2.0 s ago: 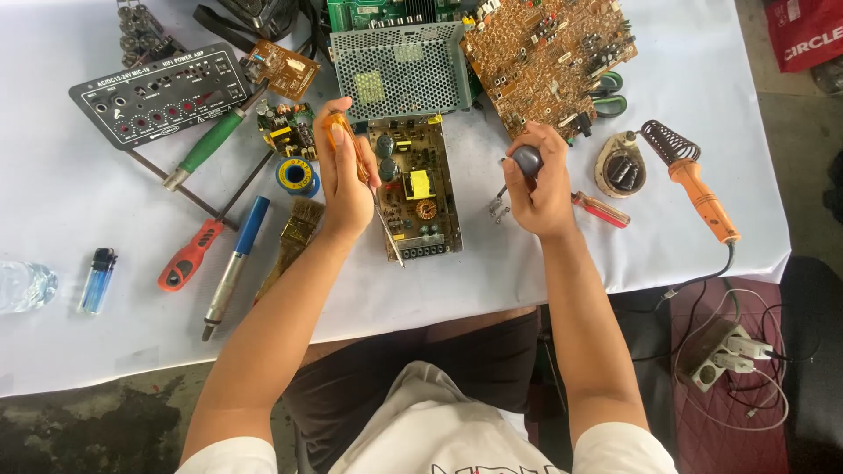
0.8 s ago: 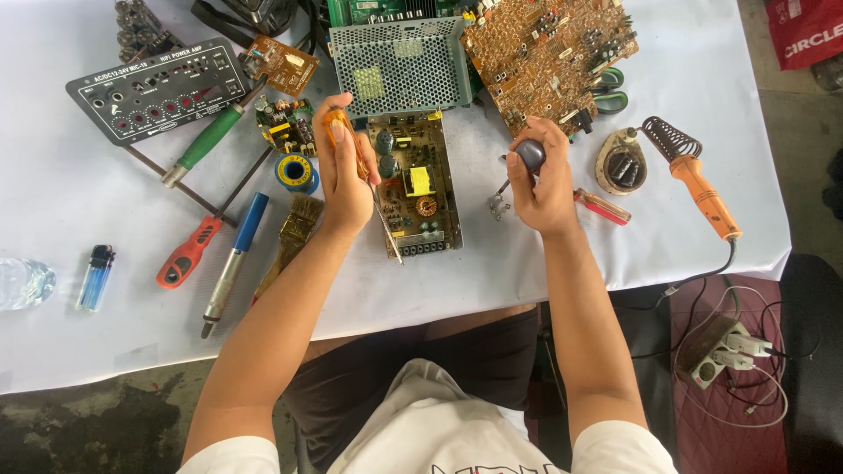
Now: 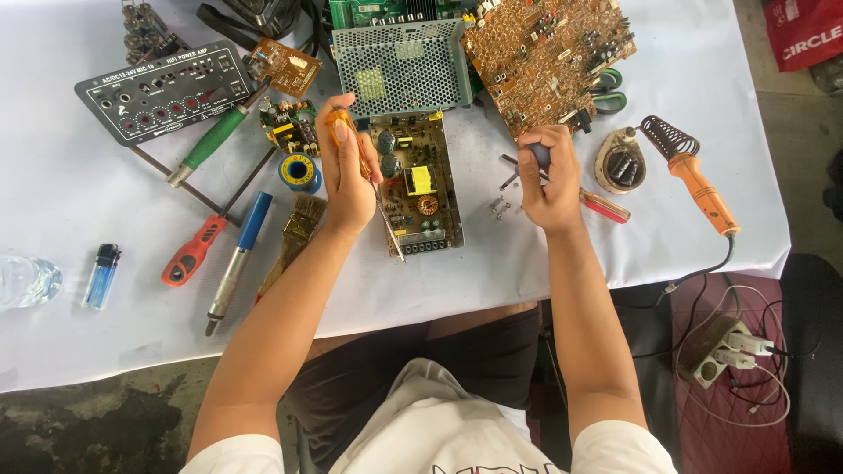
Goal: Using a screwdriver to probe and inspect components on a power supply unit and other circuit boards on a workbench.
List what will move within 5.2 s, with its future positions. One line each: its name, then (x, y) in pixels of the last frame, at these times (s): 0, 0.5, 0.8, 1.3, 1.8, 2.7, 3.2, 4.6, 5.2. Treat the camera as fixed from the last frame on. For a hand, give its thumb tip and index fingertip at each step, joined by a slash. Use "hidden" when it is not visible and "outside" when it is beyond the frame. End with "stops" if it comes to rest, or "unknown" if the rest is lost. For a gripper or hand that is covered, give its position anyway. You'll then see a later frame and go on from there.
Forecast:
orange-handled screwdriver: (370, 180) (369, 184) (369, 183) (369, 181) (370, 182) (380, 183) (381, 182) (369, 170) (328, 266)
dark blue-handled screwdriver: (535, 158) (499, 204) (474, 217) (468, 221) (467, 225) (468, 232) stops
left hand: (334, 130)/(352, 100) (332, 132)/(349, 101) (332, 131)/(349, 99) (342, 129)/(357, 105) (341, 131)/(356, 106) (347, 139)/(359, 109) (349, 139)/(356, 108) (331, 137)/(331, 100) (344, 305)/(341, 311)
right hand: (528, 149)/(522, 139) (506, 192)/(495, 182) (469, 211)/(461, 204) (459, 220)/(452, 210) (457, 224)/(453, 212) (457, 228)/(454, 220) (456, 228)/(452, 218) (457, 226)/(452, 217) (457, 232)/(447, 223)

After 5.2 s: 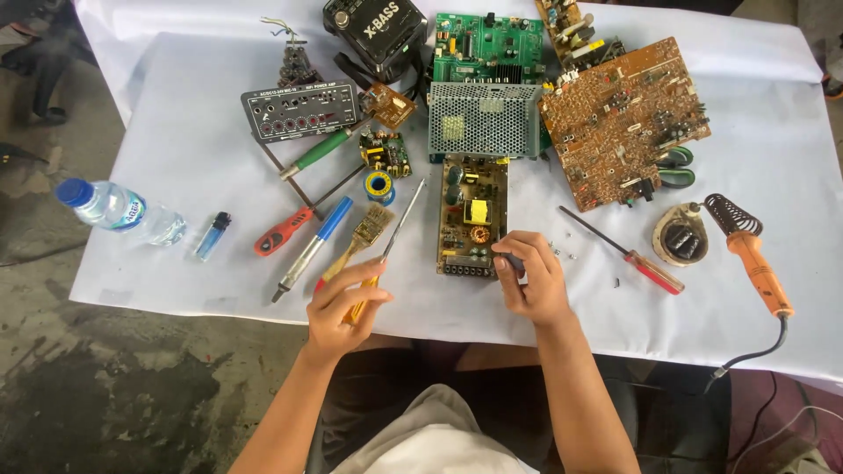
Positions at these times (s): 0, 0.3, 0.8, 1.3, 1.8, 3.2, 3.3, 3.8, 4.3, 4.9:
orange-handled screwdriver: (387, 253) (380, 271) (367, 266) (368, 263) (378, 251) stops
wooden paintbrush with red tip: (356, 245) (356, 245) (356, 245) (356, 245) (356, 245) (366, 266) (390, 269) (436, 266) (430, 266) (472, 236)
left hand: (391, 292)/(388, 297) (372, 303)/(383, 302) (356, 292)/(364, 286) (360, 282)/(362, 279) (443, 412)/(448, 411) (364, 267)/(358, 265) (387, 269)/(382, 263) (433, 260)/(429, 251) (435, 258)/(432, 251) (480, 236)/(481, 213)

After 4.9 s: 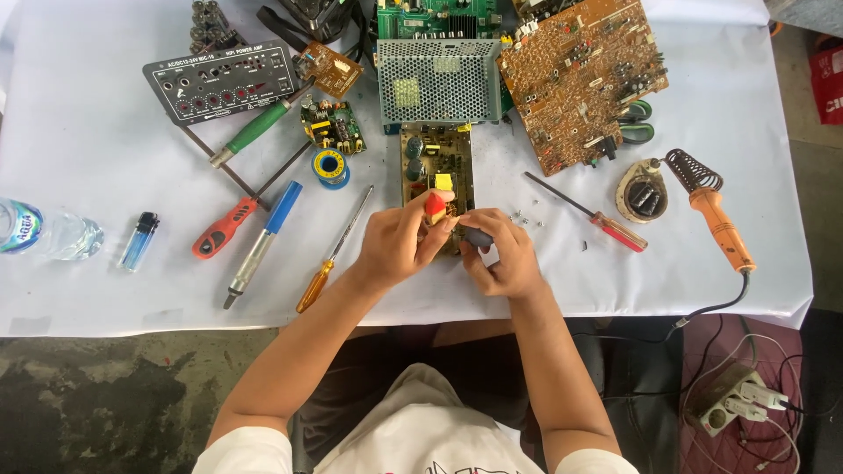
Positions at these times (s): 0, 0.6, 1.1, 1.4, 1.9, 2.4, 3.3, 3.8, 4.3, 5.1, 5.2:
dark blue-handled screwdriver: (474, 237) (474, 239) (468, 237) (467, 236) (468, 234) (479, 231) (592, 193) (588, 201) (577, 202) (589, 199) (590, 199)
wooden paintbrush with red tip: (439, 215) (414, 223) stops
left hand: (448, 219)/(448, 194) (429, 225)/(426, 200) (425, 222)/(425, 199) (423, 223)/(425, 197) (424, 221)/(423, 196) (422, 222)/(423, 197) (406, 217)/(395, 192) stops
right hand: (463, 240)/(460, 219) (469, 244)/(458, 213) (468, 247)/(458, 221) (462, 250)/(469, 221) (484, 250)/(458, 210) (466, 235)/(485, 213) (581, 183)/(601, 176) (573, 186)/(587, 182) (559, 192)/(575, 180) (578, 186)/(591, 179) (577, 184)/(592, 176)

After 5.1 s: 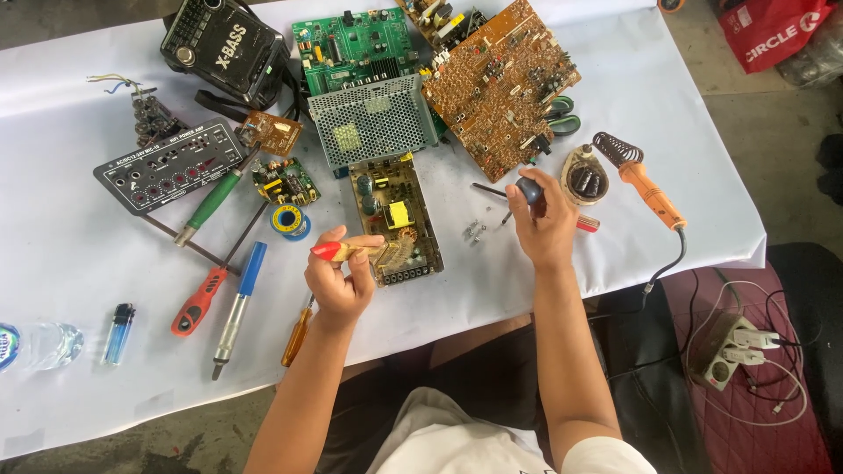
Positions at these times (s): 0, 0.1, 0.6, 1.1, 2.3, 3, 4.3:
dark blue-handled screwdriver: (526, 195) (526, 194) (520, 192) (520, 193) (495, 205) (514, 195) (502, 198)
right hand: (512, 186)/(522, 177) (512, 184)/(522, 174) (505, 185)/(517, 174) (507, 187)/(521, 176) (481, 204)/(499, 184) (501, 186)/(511, 174) (489, 193)/(499, 177)

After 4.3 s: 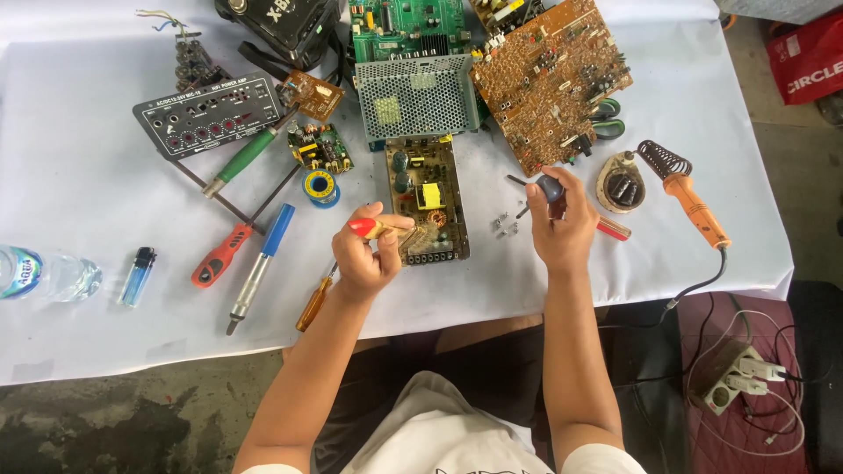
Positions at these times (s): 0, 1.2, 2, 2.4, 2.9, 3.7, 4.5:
dark blue-handled screwdriver: (545, 192) (536, 190) (481, 226) (474, 229) stops
right hand: (533, 185)/(546, 171) (520, 187)/(544, 173) (471, 227)/(483, 206) (462, 232)/(473, 212) (455, 237)/(466, 216) (456, 237)/(468, 216) (462, 231)/(473, 213)

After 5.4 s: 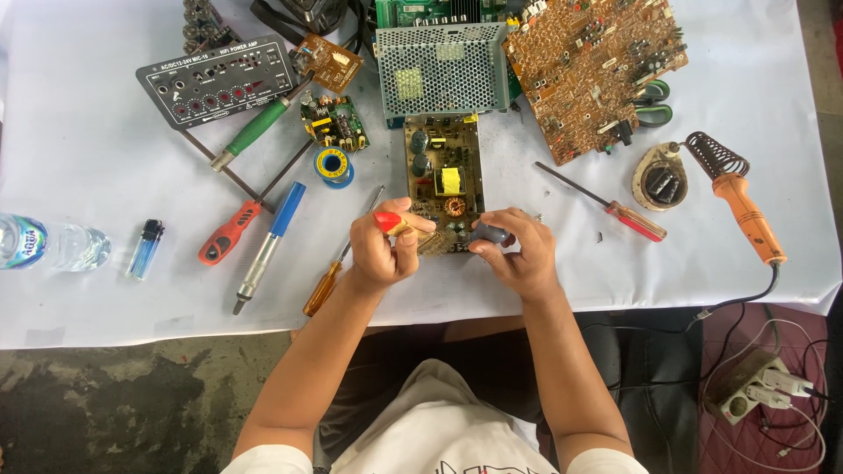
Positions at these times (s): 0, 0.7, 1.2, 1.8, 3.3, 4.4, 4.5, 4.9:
dark blue-handled screwdriver: (487, 236) (480, 231) (483, 236) (492, 228) (561, 191) stops
right hand: (470, 242)/(482, 215) (477, 240)/(482, 208) (465, 247)/(492, 220) (482, 241)/(501, 211) (562, 193)/(583, 177) stops

